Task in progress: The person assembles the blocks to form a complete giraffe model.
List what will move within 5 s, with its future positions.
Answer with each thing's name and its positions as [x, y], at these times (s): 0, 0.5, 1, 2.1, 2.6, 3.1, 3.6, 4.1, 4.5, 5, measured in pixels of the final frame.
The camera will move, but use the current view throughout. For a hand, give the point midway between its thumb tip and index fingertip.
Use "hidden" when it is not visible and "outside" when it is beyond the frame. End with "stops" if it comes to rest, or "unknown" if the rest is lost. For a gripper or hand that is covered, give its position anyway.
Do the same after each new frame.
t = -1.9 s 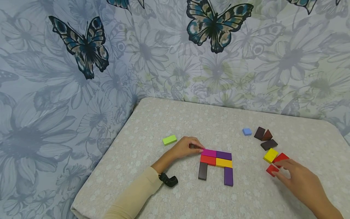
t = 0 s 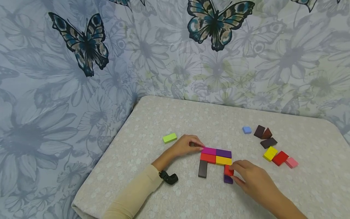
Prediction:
small coral-red square block: [229, 170] [211, 178] [205, 187] [201, 181] stops
right hand: [226, 176] [208, 182] [202, 190] [200, 186] [213, 179] [248, 161] [287, 160] [288, 166] [287, 165] [285, 162]

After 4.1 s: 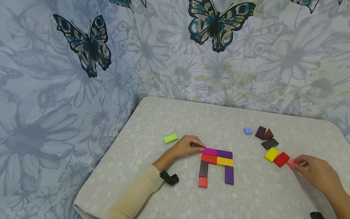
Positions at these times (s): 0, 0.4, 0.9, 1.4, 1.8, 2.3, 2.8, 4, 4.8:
small pink square block: [292, 164] [293, 163] [291, 159] [271, 162] [253, 168] [238, 179] [232, 184] [230, 187] [230, 188]
right hand: [289, 167] [288, 166] [286, 163] [266, 165] [248, 174] [232, 183] [226, 187] [225, 190] [225, 191]

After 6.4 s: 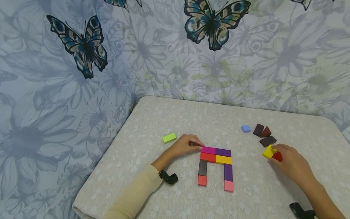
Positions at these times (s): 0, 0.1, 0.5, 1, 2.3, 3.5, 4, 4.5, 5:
yellow rectangular block: [269, 152] [269, 152] [268, 152] [255, 151] [239, 153] stops
right hand: [266, 155] [267, 156] [263, 155] [251, 154] [234, 155] [234, 153] [251, 144] [260, 144] [262, 143]

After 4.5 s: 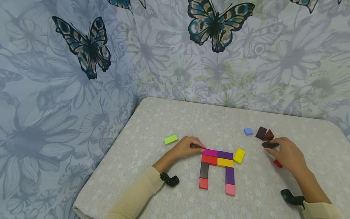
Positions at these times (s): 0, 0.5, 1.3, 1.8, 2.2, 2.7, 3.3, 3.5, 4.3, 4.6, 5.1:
dark brown rectangular block: [270, 144] [270, 144] [258, 145] [249, 143] [245, 144] stops
red rectangular block: [278, 164] [278, 164] [278, 164] [278, 164] [278, 164] [278, 164] [278, 164] [278, 164] [285, 161] [285, 160] [273, 150]
right hand: [263, 147] [265, 146] [253, 146] [244, 144] [241, 144] [240, 145] [248, 141] [255, 142] [277, 157] [276, 159] [264, 150]

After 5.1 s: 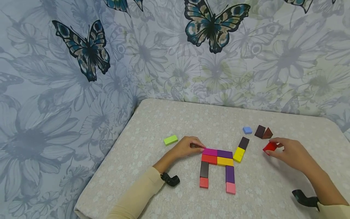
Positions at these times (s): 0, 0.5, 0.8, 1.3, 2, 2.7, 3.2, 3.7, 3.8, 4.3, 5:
red rectangular block: [270, 147] [261, 144] [258, 142] [256, 136] [250, 133] stops
dark brown rectangular block: [260, 131] [260, 131] [260, 131] [260, 131] [260, 131] [260, 131] [260, 131] [257, 124] [255, 124] stops
right hand: [263, 149] [254, 145] [250, 143] [248, 137] [244, 132] [243, 133] [257, 121] [254, 125] stops

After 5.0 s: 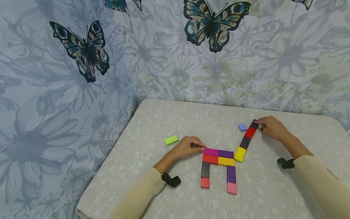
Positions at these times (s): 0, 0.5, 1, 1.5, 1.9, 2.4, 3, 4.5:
small light blue square block: [243, 128] [243, 128] [243, 128] [242, 127] [242, 128] [243, 124] [251, 117] [258, 118]
right hand: [254, 125] [245, 125] [238, 129] [237, 128] [236, 127] [238, 125] [247, 118] [255, 118]

